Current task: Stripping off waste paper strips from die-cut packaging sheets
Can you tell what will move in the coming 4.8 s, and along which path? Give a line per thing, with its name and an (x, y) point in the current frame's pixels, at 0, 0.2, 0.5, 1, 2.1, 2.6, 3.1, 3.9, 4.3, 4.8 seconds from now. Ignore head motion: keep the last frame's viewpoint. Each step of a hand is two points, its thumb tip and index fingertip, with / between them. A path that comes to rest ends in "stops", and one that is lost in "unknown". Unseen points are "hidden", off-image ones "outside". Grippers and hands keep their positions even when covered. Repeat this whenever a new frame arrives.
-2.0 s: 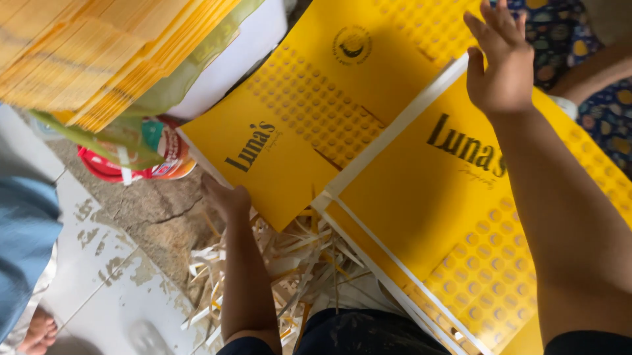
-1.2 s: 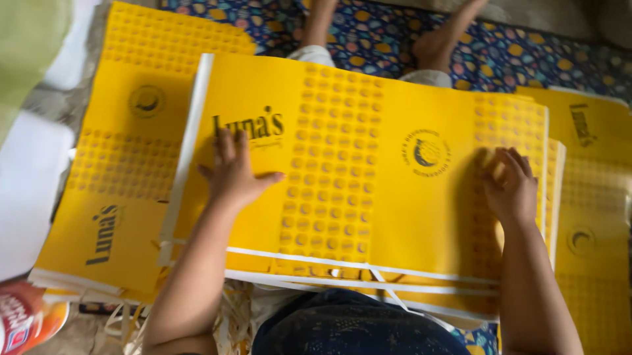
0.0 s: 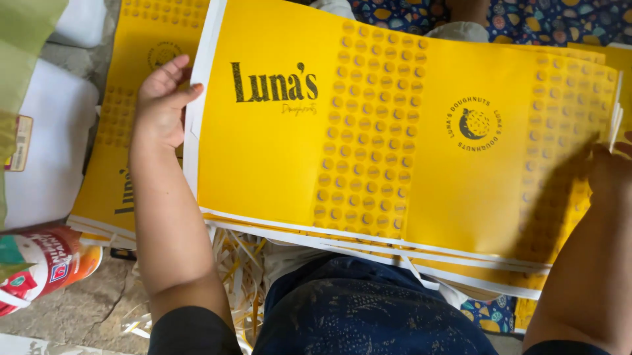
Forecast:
yellow Luna's die-cut packaging sheet: (410, 133) (409, 135) (387, 147) (383, 149) (391, 141) (370, 154) (373, 155) (447, 150) (490, 166) (441, 146)
long white and yellow waste paper strip: (360, 237) (360, 237) (360, 237) (344, 238) (171, 179) (191, 207) (211, 247) (314, 220) (367, 232) (412, 228)
left hand: (200, 89)/(188, 61) (206, 111)/(209, 82) (207, 128)/(207, 101) (211, 125)/(208, 116) (163, 3)/(166, 4) (215, 164)/(204, 138) (202, 246)/(200, 231) (349, 234)/(365, 193) (385, 249)/(401, 216) (438, 251)/(419, 165)
right hand: (593, 149)/(624, 134) (555, 129)/(573, 114) (417, 154)/(411, 132) (252, 171)/(248, 127) (256, 168)/(246, 126) (253, 168)/(249, 126) (290, 165)/(287, 119) (440, 179)/(441, 144) (435, 182)/(437, 146) (547, 169)/(562, 149)

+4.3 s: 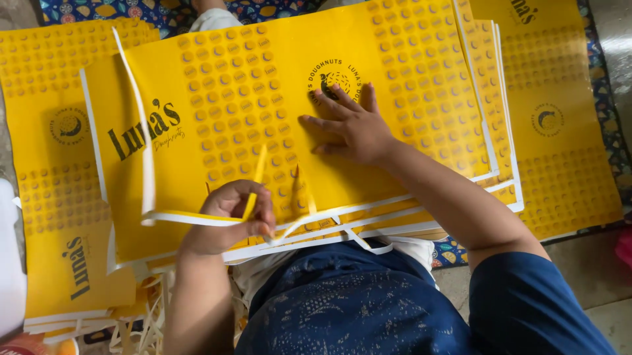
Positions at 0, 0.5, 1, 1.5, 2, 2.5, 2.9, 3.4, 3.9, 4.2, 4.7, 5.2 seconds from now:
yellow Luna's die-cut packaging sheet: (286, 123) (283, 121) (267, 133) (246, 134) (245, 131) (248, 130) (245, 133) (246, 136) (248, 128) (249, 130) (253, 131) (253, 133)
long white and yellow waste paper strip: (237, 225) (285, 207) (269, 180) (296, 174) (298, 171) (300, 173) (301, 175) (303, 177) (301, 173) (302, 171) (291, 159) (283, 188)
left hand: (267, 235)/(267, 198) (311, 218)/(282, 144) (268, 156)/(286, 141) (304, 153)/(307, 138) (301, 154)/(304, 143) (307, 153)/(307, 144) (304, 155)/(307, 144) (306, 154)/(306, 145) (304, 152)/(303, 138) (304, 152)/(303, 139) (276, 139)/(289, 133) (121, 154)/(136, 135)
right hand: (316, 154)/(305, 119) (421, 104)/(422, 82) (466, 127)/(472, 112) (450, 125)/(448, 121) (434, 85)/(443, 86) (422, 40)/(440, 53) (420, 22)/(432, 45) (434, 15)/(440, 27) (447, 166)/(458, 167) (457, 167)/(472, 162) (366, 211)/(374, 186) (376, 194)/(376, 190)

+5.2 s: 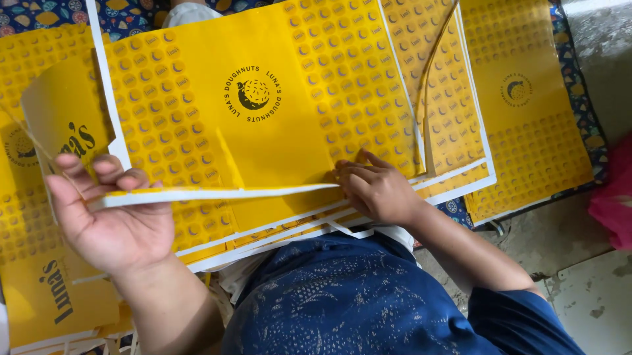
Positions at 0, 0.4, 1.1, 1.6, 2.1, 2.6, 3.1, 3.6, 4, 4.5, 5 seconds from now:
long white and yellow waste paper strip: (252, 192) (277, 182) (298, 135) (170, 155) (264, 185) (230, 88) (256, 173) (212, 198) (264, 137) (263, 194) (254, 190)
left hand: (60, 181)/(72, 161) (285, 204)/(255, 149) (132, 171)/(44, 175) (71, 147)/(62, 136) (237, 159)/(236, 111) (188, 120)/(182, 122) (175, 126)/(197, 114) outside (46, 129)/(49, 128) (263, 121)/(269, 135) (185, 104)/(203, 122)
right hand: (344, 189)/(344, 186) (374, 154)/(359, 144) (478, 62)/(456, 62) (337, 135)/(326, 105) (251, 162)/(234, 109) (267, 134)/(254, 99) (241, 173)/(235, 146) (321, 179)/(304, 159) (368, 109)/(357, 92) (278, 296)/(261, 306) (306, 261)/(267, 274)

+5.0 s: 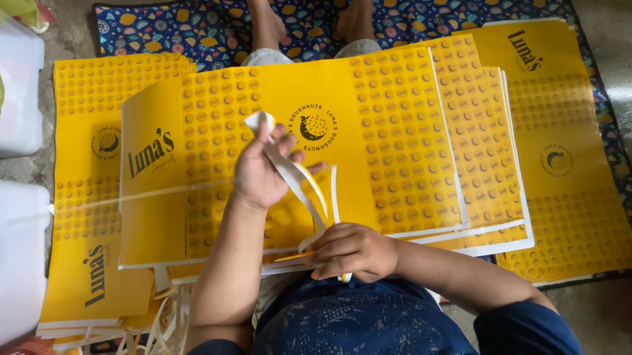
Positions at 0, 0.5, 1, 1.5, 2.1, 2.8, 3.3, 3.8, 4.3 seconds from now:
long white and yellow waste paper strip: (311, 202) (314, 225) (302, 193) (322, 195) (323, 182) (309, 178) (272, 192) (312, 227) (319, 205)
left hand: (267, 123)/(277, 139) (343, 206)/(338, 187) (279, 124)/(275, 113) (331, 155)/(307, 102) (337, 170)/(325, 130) (262, 104)/(270, 113) (256, 113)/(257, 124) (344, 204)/(344, 203) (330, 219)/(317, 224)
right hand: (351, 271)/(310, 280) (337, 270)/(310, 274) (344, 228)/(333, 228) (332, 170)/(335, 135) (332, 151)/(330, 148) (304, 193)/(309, 153) (335, 193)/(331, 196) (325, 196)/(315, 172) (329, 212)/(340, 183)

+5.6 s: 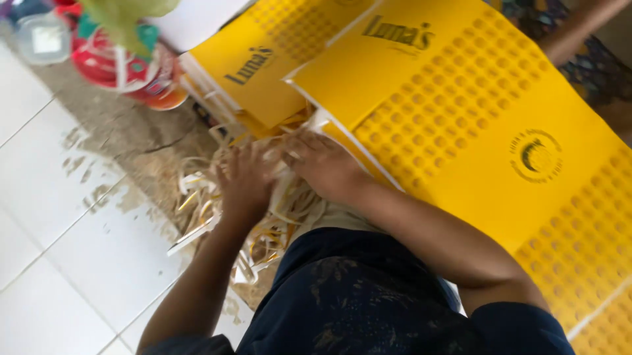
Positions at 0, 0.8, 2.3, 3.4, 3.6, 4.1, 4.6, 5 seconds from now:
yellow Luna's die-cut packaging sheet: (484, 138) (484, 138) (471, 131) (479, 131) (479, 132) (482, 135) (470, 151) (468, 156)
left hand: (275, 184)/(261, 152) (287, 185)/(255, 159) (467, 172)/(481, 124) (478, 174)/(480, 124) (476, 174)/(480, 124) (451, 106)/(446, 48) (367, 48)/(358, 49) (334, 39)/(329, 35)
right hand: (286, 176)/(286, 157) (287, 194)/(285, 160) (575, 292)/(605, 296) (614, 306)/(629, 295) (609, 291)/(631, 291) (612, 308)/(625, 306) (624, 311)/outside (606, 310)/outside

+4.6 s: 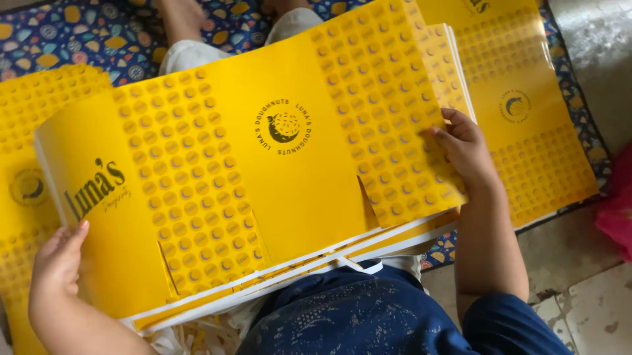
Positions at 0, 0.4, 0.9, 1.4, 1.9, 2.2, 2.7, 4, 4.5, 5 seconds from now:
yellow Luna's die-cut packaging sheet: (247, 163) (252, 162) (266, 149) (271, 136) (280, 128) (254, 139) (249, 136) (212, 174) (221, 169) (282, 132)
left hand: (86, 222)/(86, 228) (62, 246)/(57, 247) (37, 260)/(1, 257) (41, 239)/(16, 232) (32, 241)/(4, 246) (7, 247)/outside (16, 228)/outside outside (5, 265)/outside (15, 264)/outside
right hand: (430, 128)/(431, 116) (427, 137)/(433, 105) (431, 129)/(437, 115) (438, 130)/(445, 111) (461, 113)/(467, 100) (460, 128)/(469, 112) (357, 143)/(379, 107) unknown

